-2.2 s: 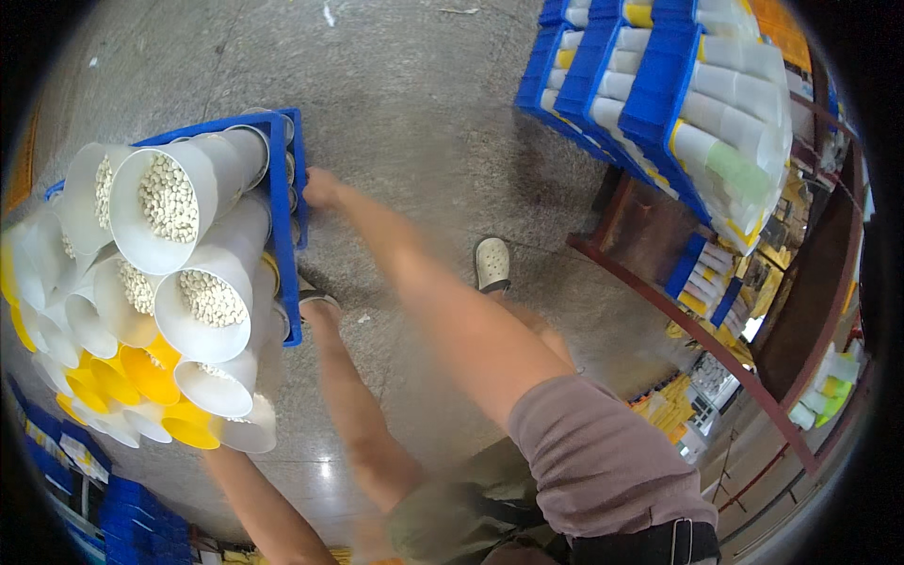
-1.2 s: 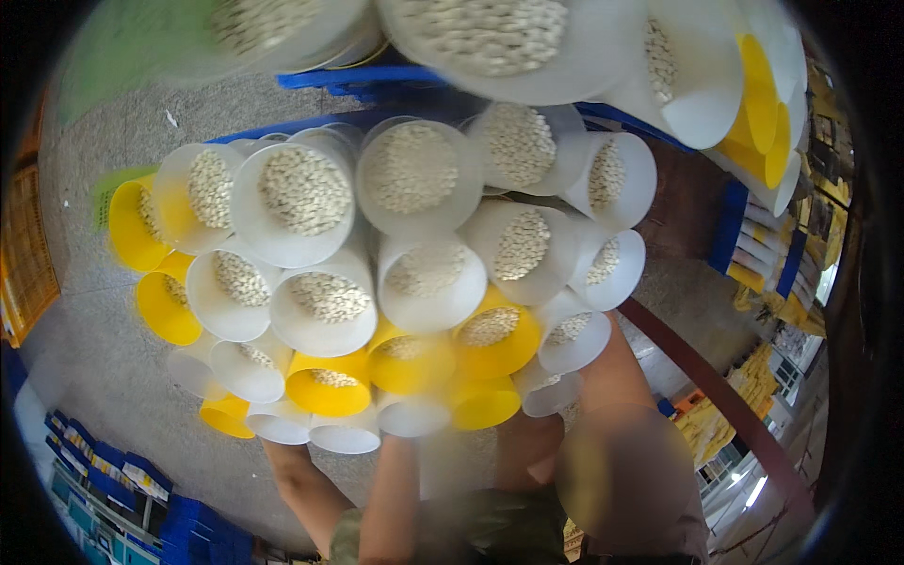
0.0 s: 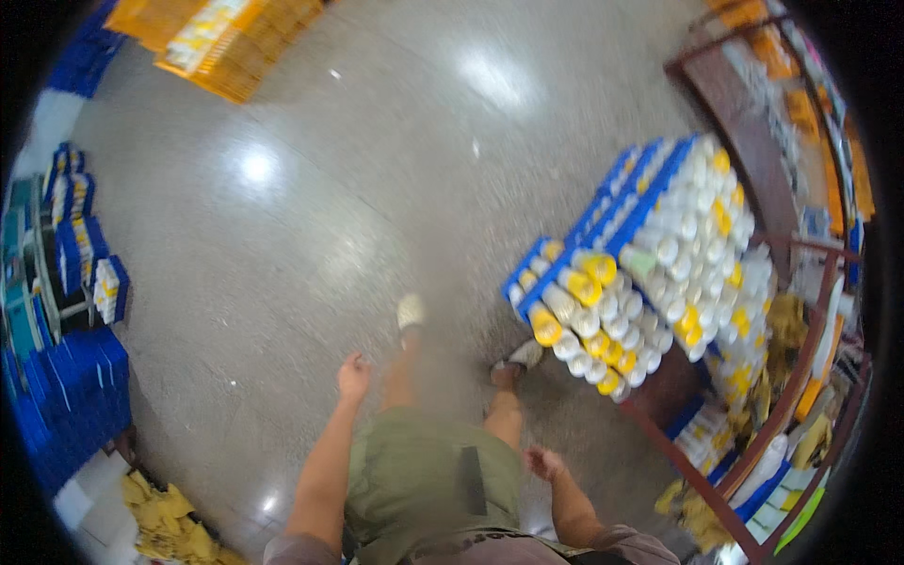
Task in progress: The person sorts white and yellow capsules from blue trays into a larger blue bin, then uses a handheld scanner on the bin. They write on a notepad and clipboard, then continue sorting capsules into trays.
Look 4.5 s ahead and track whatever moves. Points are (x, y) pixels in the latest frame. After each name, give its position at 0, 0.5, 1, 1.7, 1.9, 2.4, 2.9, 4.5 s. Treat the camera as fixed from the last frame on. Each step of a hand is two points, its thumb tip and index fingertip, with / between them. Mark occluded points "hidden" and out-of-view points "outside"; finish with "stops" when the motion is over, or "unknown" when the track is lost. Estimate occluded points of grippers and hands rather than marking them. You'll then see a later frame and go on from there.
left hand: (369, 363)/(360, 356) (323, 362)/(322, 360) (235, 364)/(247, 363) (113, 254)/(119, 260) (78, 195)/(82, 197) (111, 249)/(116, 254) (74, 146)/(75, 146) unknown
right hand: (534, 449)/(526, 453) (540, 315)/(541, 320) (388, 168)/(395, 174) (209, 118)/(213, 120) (239, 107)/(243, 112) (113, 84)/(117, 85) unknown

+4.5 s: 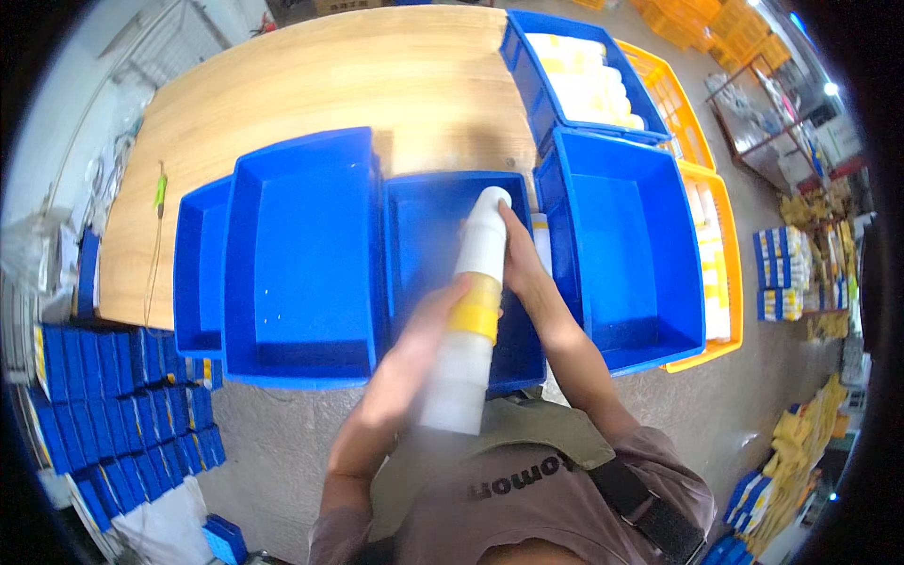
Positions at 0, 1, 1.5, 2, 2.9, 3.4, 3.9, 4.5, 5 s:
stack of white and yellow cups: (470, 311) (407, 297) (442, 302) (416, 289) hidden hidden hidden hidden hidden
short stack of white and yellow cups: (541, 243) (541, 243) (541, 243) (541, 243) (558, 242) (567, 242) (514, 262) (442, 309) (476, 320)
translucent white cup: hidden hidden hidden hidden (486, 297) (487, 315) (458, 256) (447, 258) (447, 258)
left hand: (465, 274)/(489, 289) (381, 258)/(428, 270) (414, 276)/(458, 292) (393, 286)/(430, 295) (400, 256)/(410, 256) (497, 328)/(476, 297) (462, 279)/(433, 270) (459, 330)/(430, 299) (468, 359)/(457, 317)
right hand: (503, 204)/(468, 217) (420, 225)/(394, 248) (489, 235)/(459, 245) (435, 243)/(410, 259) (535, 232)/(535, 229) (568, 256)/(568, 249) (505, 285)/(511, 277) (497, 273)/(500, 260) (503, 299)/(501, 301)

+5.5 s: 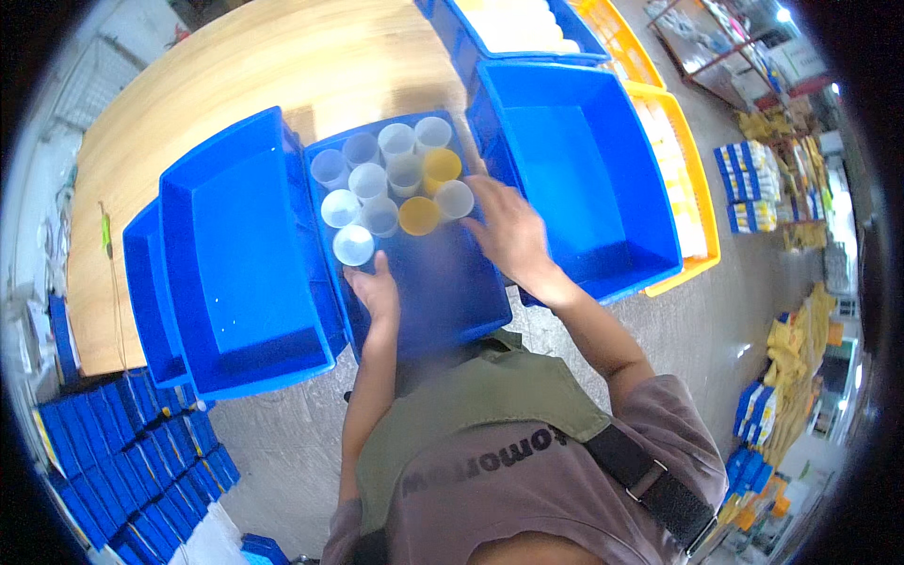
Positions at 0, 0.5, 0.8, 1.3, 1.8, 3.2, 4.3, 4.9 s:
large empty blue bin: (576, 181) (584, 183) (653, 253) (715, 428) (667, 428) hidden hidden (663, 405)
blue bin of cup stacks: (516, 28) (516, 28) (516, 28) (516, 28) (516, 28) (516, 28) (580, 138) (581, 192)
stack of white cups with yellow band: hidden hidden hidden hidden hidden hidden (576, 143) (575, 202)
left hand: (376, 253)/(349, 255) (413, 284)/(403, 272) (505, 262)/(492, 242) (676, 418)/(688, 392) (658, 406)/(653, 393) (509, 363)/(499, 357) (484, 290)/(465, 275) (488, 278)/(474, 259)
right hand: (472, 221)/(476, 187) (533, 260)/(534, 252) (597, 284)/(601, 274) (687, 442)/(683, 419) (655, 436)/(652, 433) (600, 254)/(595, 245) (633, 229)/(643, 230) (560, 212)/(552, 184)

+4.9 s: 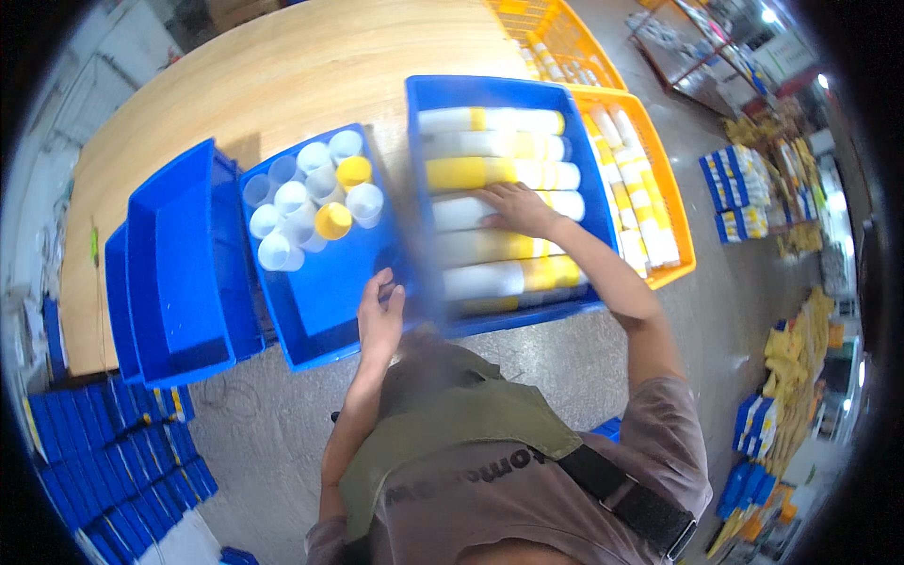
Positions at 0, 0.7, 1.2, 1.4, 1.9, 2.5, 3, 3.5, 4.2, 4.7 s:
stack of white cups with yellow band: (506, 210) (304, 367) (289, 382) (286, 386) (278, 393) (311, 378) (290, 398) (283, 392) (341, 331) hidden
stack of mostly yellow cups: (501, 174) (501, 174) (501, 174) (501, 174) (501, 174) (501, 174) (501, 174) (501, 174) (501, 174) (517, 198)
left hand: (400, 291)/(389, 273) (282, 343)/(317, 337) (273, 362)/(311, 359) (266, 356)/(308, 356) (258, 372)/(303, 368) (295, 367)/(333, 374) (282, 390)/(321, 389) (297, 414)/(299, 387) (331, 332)/(331, 336) (345, 326)/(342, 315)
right hand: (487, 222)/(478, 194) (342, 276)/(317, 289) (328, 271)/(314, 279) (305, 298)/(292, 317) (301, 307)/(296, 324) (337, 304)/(325, 323) (322, 313)/(309, 334) (333, 386)/(314, 353) (405, 308)/(406, 284) (514, 208)/(519, 179)

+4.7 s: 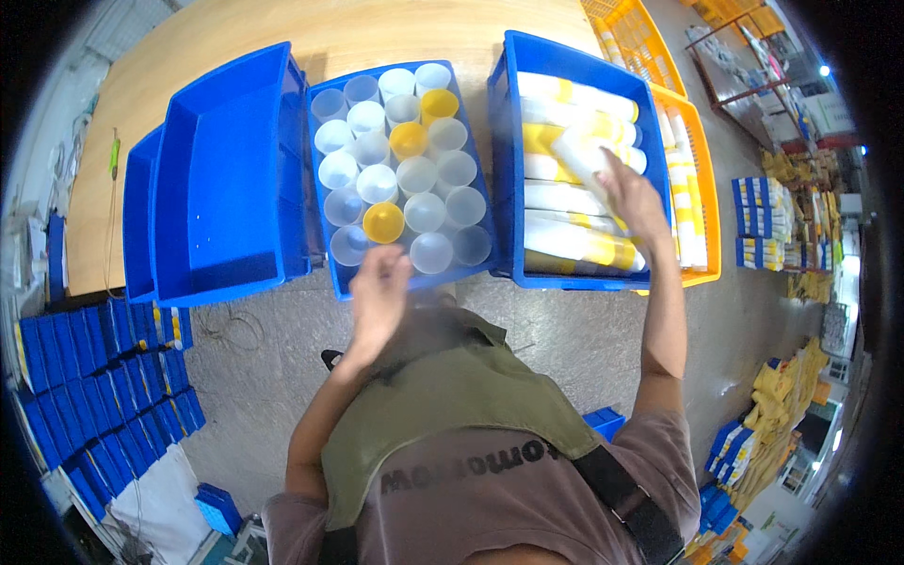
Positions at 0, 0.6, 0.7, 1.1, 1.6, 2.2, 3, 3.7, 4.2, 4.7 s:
shallow blue tray: (401, 178) (401, 178) (401, 178) (401, 178) (401, 178) (401, 178) (359, 411) (132, 522) hidden hidden
stack of mostly yellow cups: (593, 169) (370, 332) (342, 351) (340, 377) (296, 322) (437, 283) (360, 344) (192, 383) (136, 377) (150, 394)
left hand: (407, 259)/(402, 248) (341, 261)/(391, 263) (303, 297)/(357, 289) (309, 342)/(350, 326) (264, 321)/(274, 279) (398, 293)/(406, 286) (356, 472)/(361, 471) (188, 544)/(186, 540) (103, 539)/(102, 532) (148, 396)/(153, 392)
right hand: (595, 177)/(600, 152) (424, 207)/(395, 177) (414, 208)/(411, 157) (375, 298)/(334, 272) (375, 286)/(353, 237) (448, 302)/(428, 259) (374, 366)/(339, 323) (190, 400)/(175, 372) (134, 395)/(122, 362) (140, 411)/(149, 373)

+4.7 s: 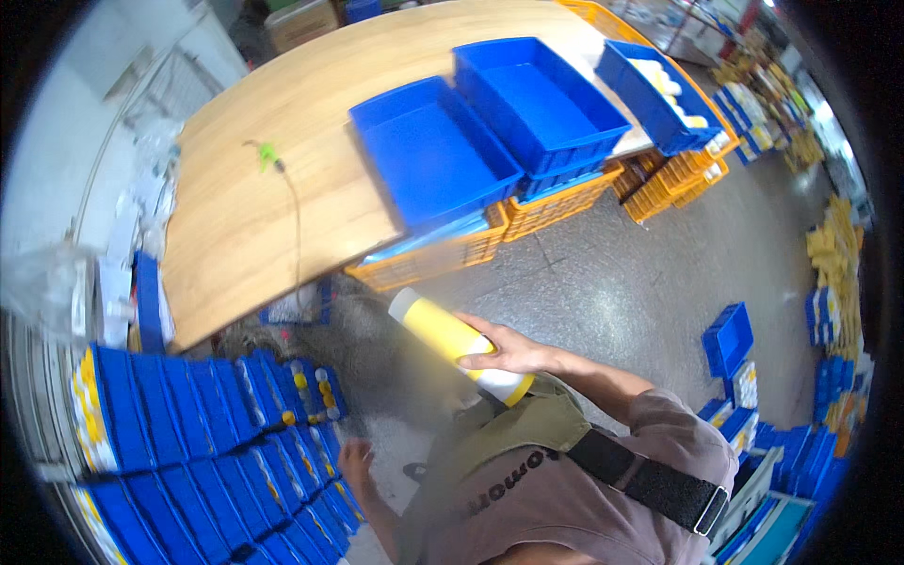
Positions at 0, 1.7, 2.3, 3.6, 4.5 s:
shallow blue tray: (540, 99) (580, 73) (575, 118) (589, 113) (589, 113)
stack of mostly yellow cups: (460, 346) (673, 152) (663, 96) (592, 94) (577, 84)
left hand: (355, 443)/(358, 439) (559, 84)/(562, 89) (558, 129)/(545, 135) (604, 96)/(588, 77) (571, 94)/(567, 73)
right hand: (464, 365)/(456, 316) (675, 152)/(680, 151) (670, 97)/(665, 91) (593, 87)/(574, 90) (565, 74)/(551, 87)

